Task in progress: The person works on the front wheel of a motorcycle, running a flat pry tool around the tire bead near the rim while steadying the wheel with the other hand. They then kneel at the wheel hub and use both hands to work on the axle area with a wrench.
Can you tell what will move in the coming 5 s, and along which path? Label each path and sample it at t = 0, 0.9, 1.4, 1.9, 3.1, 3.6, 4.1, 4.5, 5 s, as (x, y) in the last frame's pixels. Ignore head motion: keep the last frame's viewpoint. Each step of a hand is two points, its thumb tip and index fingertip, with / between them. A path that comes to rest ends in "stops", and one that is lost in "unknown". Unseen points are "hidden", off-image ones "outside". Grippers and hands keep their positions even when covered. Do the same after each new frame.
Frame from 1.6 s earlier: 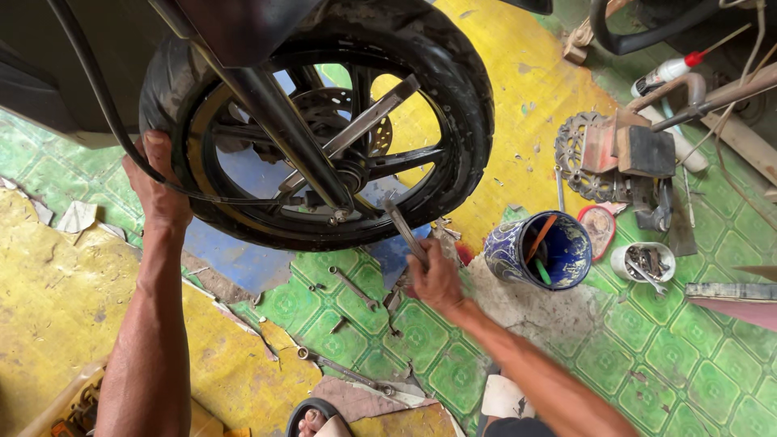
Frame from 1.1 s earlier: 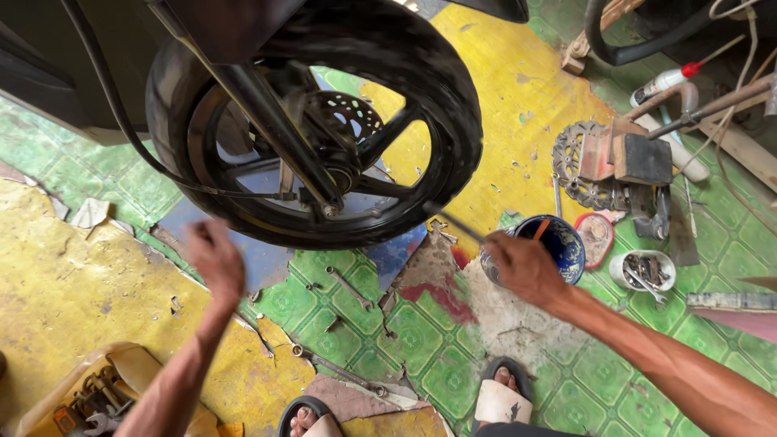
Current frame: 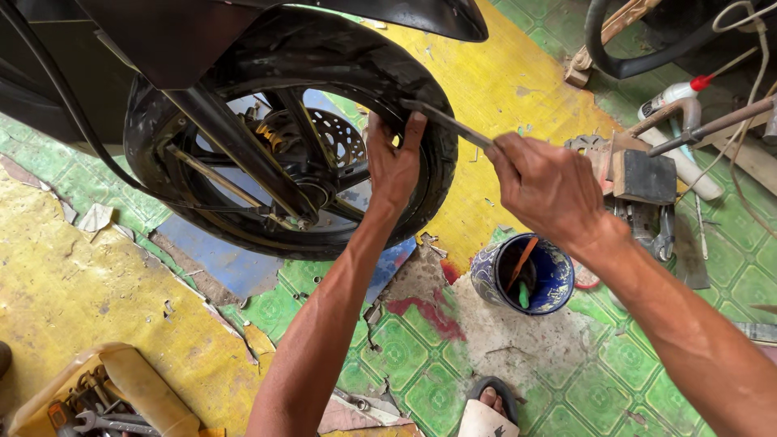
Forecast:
black motorcycle front wheel: (295, 140) (298, 147) (306, 147) (303, 146) (316, 146) (312, 145) (298, 142) stops
flat steel tire lever: (474, 137) (487, 105) (495, 183) (496, 206) (408, 216) (482, 244) (487, 220) (481, 214) (481, 184)
left hand: (422, 114)/(408, 103) (439, 122)/(415, 121) (445, 140)/(427, 127) (178, 196)/(160, 188) (146, 137)/(176, 158) (259, 260)/(259, 242) (434, 164)/(405, 145) (429, 133)/(405, 138) (429, 128)/(403, 141)
right hand: (490, 150)/(503, 154) (497, 106)/(518, 109) (476, 177)/(464, 183) (494, 202)/(479, 208) (385, 204)/(388, 213) (488, 264)/(488, 260) (496, 232)/(498, 228) (486, 224)/(487, 216) (491, 194)/(494, 194)

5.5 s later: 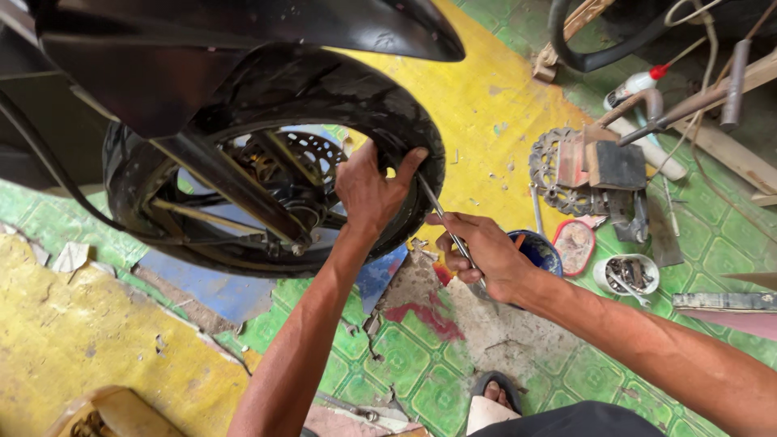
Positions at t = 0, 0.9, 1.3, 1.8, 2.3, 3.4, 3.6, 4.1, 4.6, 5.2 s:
black motorcycle front wheel: (277, 165) (295, 161) (299, 166) (292, 162) (286, 159) (287, 161) (285, 161) (296, 153) (296, 155) (296, 164)
flat steel tire lever: (449, 231) (386, 253) (387, 258) (389, 264) (466, 213) (464, 184) (478, 236) (420, 261) (425, 259) (399, 264)
left hand: (425, 151)/(400, 150) (436, 214)/(404, 196) (437, 203)/(407, 189) (413, 169)/(384, 146) (427, 169)/(403, 178) (432, 149)/(407, 148) (435, 160)/(414, 156) (438, 175)/(415, 158) (449, 171)/(417, 156) (451, 203)/(412, 189)
right hand: (448, 220)/(434, 226) (368, 232)/(359, 251) (341, 228)/(347, 231) (410, 297)/(415, 296) (475, 223)/(476, 221) (468, 193)/(465, 181) (465, 221)/(449, 214) (427, 232)/(415, 249) (431, 228)/(415, 243) (409, 235)/(401, 251)

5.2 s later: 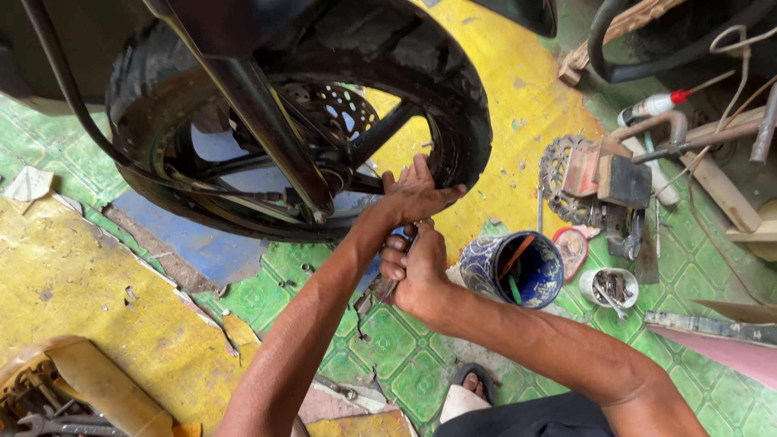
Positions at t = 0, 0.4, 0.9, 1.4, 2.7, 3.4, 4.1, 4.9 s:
black motorcycle front wheel: (303, 121) (301, 123) (304, 124) (305, 122) (298, 124) (294, 127) (292, 123) (287, 127)
flat steel tire lever: (406, 246) (383, 236) (390, 233) (397, 230) (431, 242) (442, 268) (459, 238) (441, 265)
left hand: (467, 191)/(424, 170) (458, 192)/(424, 168) (464, 193)/(434, 189) (463, 192)/(422, 195) (398, 222)/(382, 199) (402, 222)/(385, 198) (416, 213)/(399, 184) (417, 217)/(401, 186)
right hand: (420, 218)/(410, 233) (417, 212)/(392, 221) (361, 204)/(357, 202) (379, 227)/(377, 222) (426, 243)/(428, 245) (436, 250)/(422, 255) (464, 242)/(455, 246) (442, 246)/(426, 262)

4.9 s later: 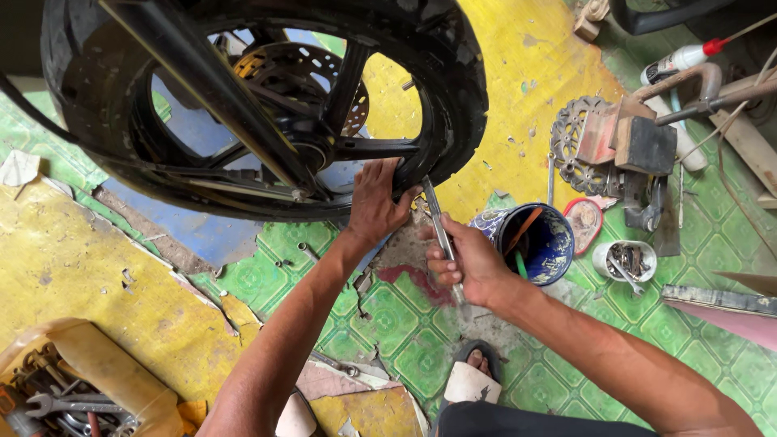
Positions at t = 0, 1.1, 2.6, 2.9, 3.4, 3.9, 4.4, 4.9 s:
black motorcycle front wheel: (270, 95) (304, 95) (297, 84) (294, 85) (272, 85) (270, 88) stops
flat steel tire lever: (443, 239) (363, 197) (387, 200) (406, 212) (429, 225) (455, 216) (490, 178) (483, 173)
left hand: (418, 190)/(399, 157) (396, 211)/(393, 194) (343, 265)/(339, 258) (373, 217)/(369, 182) (386, 193)/(375, 174) (406, 182)/(396, 164) (438, 158)/(419, 128) (441, 142)/(422, 121)
right hand: (444, 219)/(427, 237) (359, 172)/(353, 186) (352, 205)/(363, 203) (392, 226)/(400, 216) (426, 235)/(431, 223) (448, 215)/(447, 215) (485, 184)/(488, 184) (481, 183)/(480, 183)

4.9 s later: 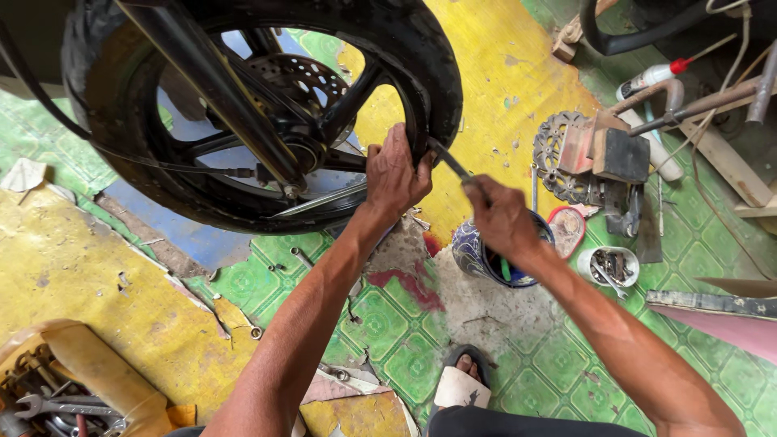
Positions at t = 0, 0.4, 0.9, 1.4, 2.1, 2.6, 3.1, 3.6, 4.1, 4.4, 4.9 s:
black motorcycle front wheel: (265, 104) (263, 105) (262, 105) (263, 107) (261, 107) (273, 107) (280, 104) (279, 105) (284, 107) (284, 107) (289, 99)
flat steel tire lever: (467, 180) (457, 209) (470, 182) (480, 158) (477, 162) (436, 220) (395, 203) (355, 184) (375, 182) (387, 192) (398, 219)
flat steel tire lever: (322, 200) (322, 200) (322, 200) (322, 200) (322, 200) (322, 200) (322, 200) (322, 200) (322, 200) (289, 245) (294, 238)
left hand: (428, 151)/(410, 132) (426, 156)/(406, 131) (420, 169)/(405, 145) (428, 159)/(406, 135) (426, 164)/(409, 142) (425, 174)/(406, 144) (430, 188)/(417, 146) (413, 188)/(436, 157) (406, 282)/(407, 261) (355, 269)/(352, 261) (359, 218)/(341, 180)
right hand: (465, 188)/(466, 189) (458, 206)/(441, 203) (478, 190)/(460, 192) (488, 163)/(476, 174) (479, 164)/(476, 182) (441, 186)/(430, 205) (413, 164)/(395, 159) (367, 151)/(348, 164) (356, 169)/(353, 187) (368, 192)/(370, 207) (396, 229)/(405, 212)

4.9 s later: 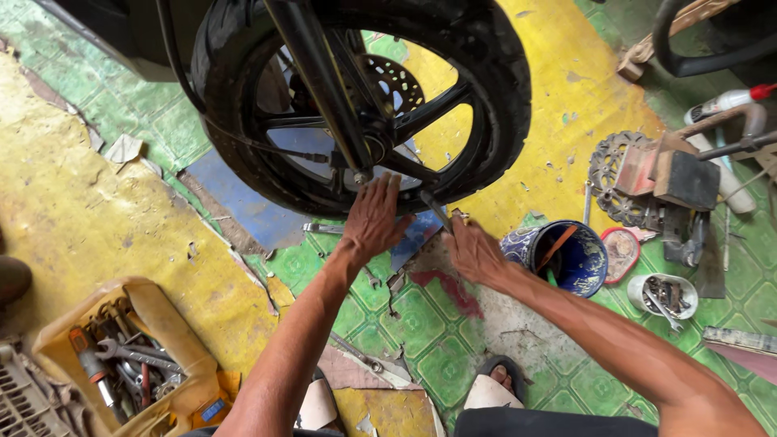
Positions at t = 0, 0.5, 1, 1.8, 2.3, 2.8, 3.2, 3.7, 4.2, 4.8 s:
black motorcycle front wheel: (362, 100) (347, 95) (345, 98) (344, 103) (342, 97) (342, 101) (339, 101) (339, 103) (337, 102) (345, 107)
flat steel tire lever: (447, 223) (470, 229) (475, 221) (498, 216) (508, 197) (505, 204) (515, 229) (483, 240) (517, 193) (490, 234)
left hand: (409, 219)/(396, 180) (425, 208)/(417, 179) (433, 205)/(426, 178) (451, 202)/(438, 175) (471, 186)/(456, 181) (473, 185)/(458, 179) (472, 185)/(460, 177) (467, 189)/(452, 179) (481, 181)/(464, 174) (480, 186)/(458, 174)
right hand: (445, 232)/(455, 217) (467, 234)/(473, 233) (469, 224)/(474, 228) (495, 220)/(492, 228) (505, 201)/(504, 207) (499, 204)/(496, 214) (513, 213)/(487, 209) (486, 217)/(467, 215) (519, 193)/(496, 198) (492, 201)/(473, 215)

